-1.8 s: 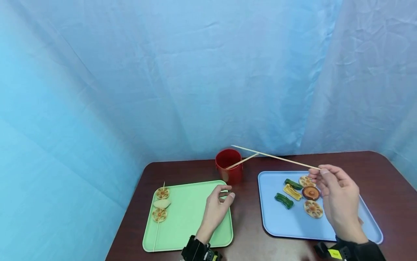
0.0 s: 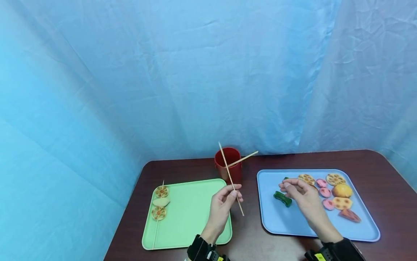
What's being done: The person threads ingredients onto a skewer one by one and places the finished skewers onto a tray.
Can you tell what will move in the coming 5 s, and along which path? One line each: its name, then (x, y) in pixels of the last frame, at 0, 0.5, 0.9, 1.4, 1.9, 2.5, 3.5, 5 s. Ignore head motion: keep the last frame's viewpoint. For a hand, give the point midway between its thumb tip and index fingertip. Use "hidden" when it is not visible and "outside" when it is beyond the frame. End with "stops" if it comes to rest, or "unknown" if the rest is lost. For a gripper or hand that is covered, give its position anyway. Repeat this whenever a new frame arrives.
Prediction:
wooden skewer: (231, 180) (245, 193) (245, 199) (245, 200) (243, 198) (244, 201) (246, 203) (250, 199)
green pepper piece: (283, 199) (283, 199) (282, 197) (282, 198) (280, 192) (278, 185) (275, 184) (265, 187)
left hand: (240, 189) (243, 201) (242, 204) (240, 204) (237, 205) (236, 208) (236, 211) (243, 208)
right hand: (283, 181) (284, 191) (283, 196) (282, 200) (280, 193) (279, 184) (276, 182) (268, 183)

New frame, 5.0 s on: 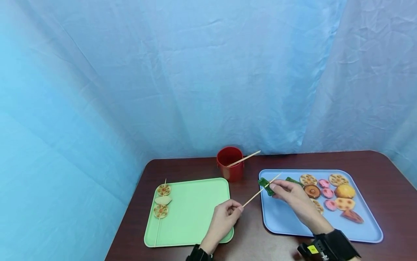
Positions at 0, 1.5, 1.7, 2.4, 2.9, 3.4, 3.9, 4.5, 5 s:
green pepper piece: (267, 187) (254, 199) (254, 199) (249, 200) (249, 200) (249, 201) (248, 202) (247, 204) (246, 207)
left hand: (244, 207) (253, 204) (253, 205) (248, 206) (248, 206) (248, 208) (248, 209) (247, 210) (246, 212)
right hand: (270, 183) (257, 194) (258, 194) (289, 180) (293, 187) (295, 191) (293, 193) (292, 191) (291, 181)

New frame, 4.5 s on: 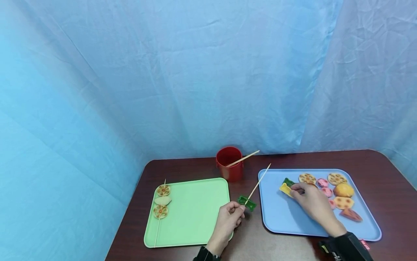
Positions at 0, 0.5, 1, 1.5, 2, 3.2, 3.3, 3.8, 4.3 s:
wooden skewer: (250, 196) (250, 199) (257, 201) stops
yellow pepper piece: (287, 191) (286, 183) (284, 173) (282, 170) (281, 170) (277, 176) (277, 176) (278, 176) (272, 180)
right hand: (291, 191) (291, 181) (290, 171) (289, 169) (288, 170) (284, 175) (283, 175) (282, 172) (275, 176)

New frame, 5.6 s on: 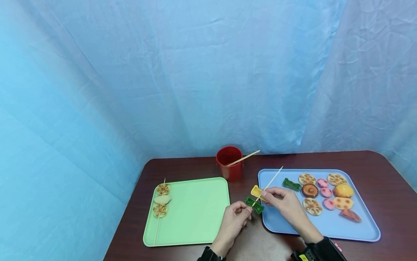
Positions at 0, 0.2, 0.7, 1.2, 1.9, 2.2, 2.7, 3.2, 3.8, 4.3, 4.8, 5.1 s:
green pepper piece: (291, 185) (291, 185) (291, 185) (291, 185) (288, 184) (288, 185) (289, 185) (285, 185) (281, 179) (283, 173) (282, 168) (282, 167)
right hand: (262, 192) (261, 192) (273, 181) (286, 176) (289, 182) (289, 185) (290, 186) (288, 185) (283, 181) (283, 171) (284, 166) (283, 166)

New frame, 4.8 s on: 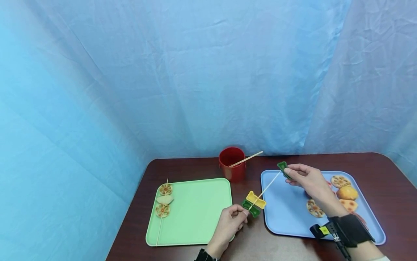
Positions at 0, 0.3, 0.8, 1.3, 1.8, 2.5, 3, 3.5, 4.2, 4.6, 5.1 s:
wooden skewer: (258, 198) (258, 198) (258, 198) (258, 198) (258, 197) (260, 197) (260, 197) (247, 195) (220, 197) (202, 194) (185, 200)
green pepper piece: (251, 208) (252, 209) (252, 209) (252, 209) (251, 208) (254, 206) (254, 206) (242, 204) (213, 205) (199, 203) (184, 207)
yellow pepper piece: (256, 200) (256, 200) (256, 200) (256, 200) (256, 199) (258, 197) (259, 197) (246, 195) (219, 197) (202, 194) (186, 197)
green pepper piece: (285, 170) (284, 169) (282, 171) (280, 172) (277, 174) (269, 186) (265, 190) (252, 188) (224, 191) (205, 186) (188, 189)
left hand: (249, 213) (250, 214) (250, 214) (250, 214) (250, 213) (252, 211) (253, 212) (240, 207) (212, 208) (199, 208) (186, 211)
right hand: (286, 167) (285, 167) (284, 168) (284, 167) (281, 170) (272, 182) (268, 186) (275, 181) (278, 183) stops

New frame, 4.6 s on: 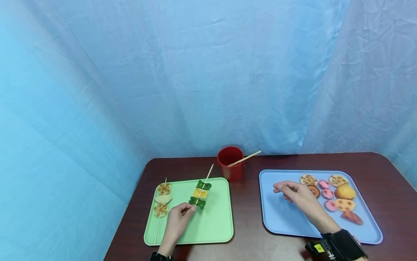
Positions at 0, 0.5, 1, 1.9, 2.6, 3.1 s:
wooden skewer: (201, 194) (183, 200) (177, 203) (179, 201) (175, 210) (175, 210)
green pepper piece: (197, 203) (182, 206) (176, 208) hidden (175, 211) (175, 211)
yellow pepper piece: (201, 194) (184, 197) (177, 199) (180, 201) (176, 203) (176, 203)
green pepper piece: (204, 186) (186, 189) (178, 191) (182, 194) (178, 195) (178, 195)
left hand: (198, 207) (184, 210) (178, 212) (188, 196) (239, 192) (241, 195)
right hand: (276, 184) (275, 185) (274, 185) (275, 184) (273, 162) (259, 153)

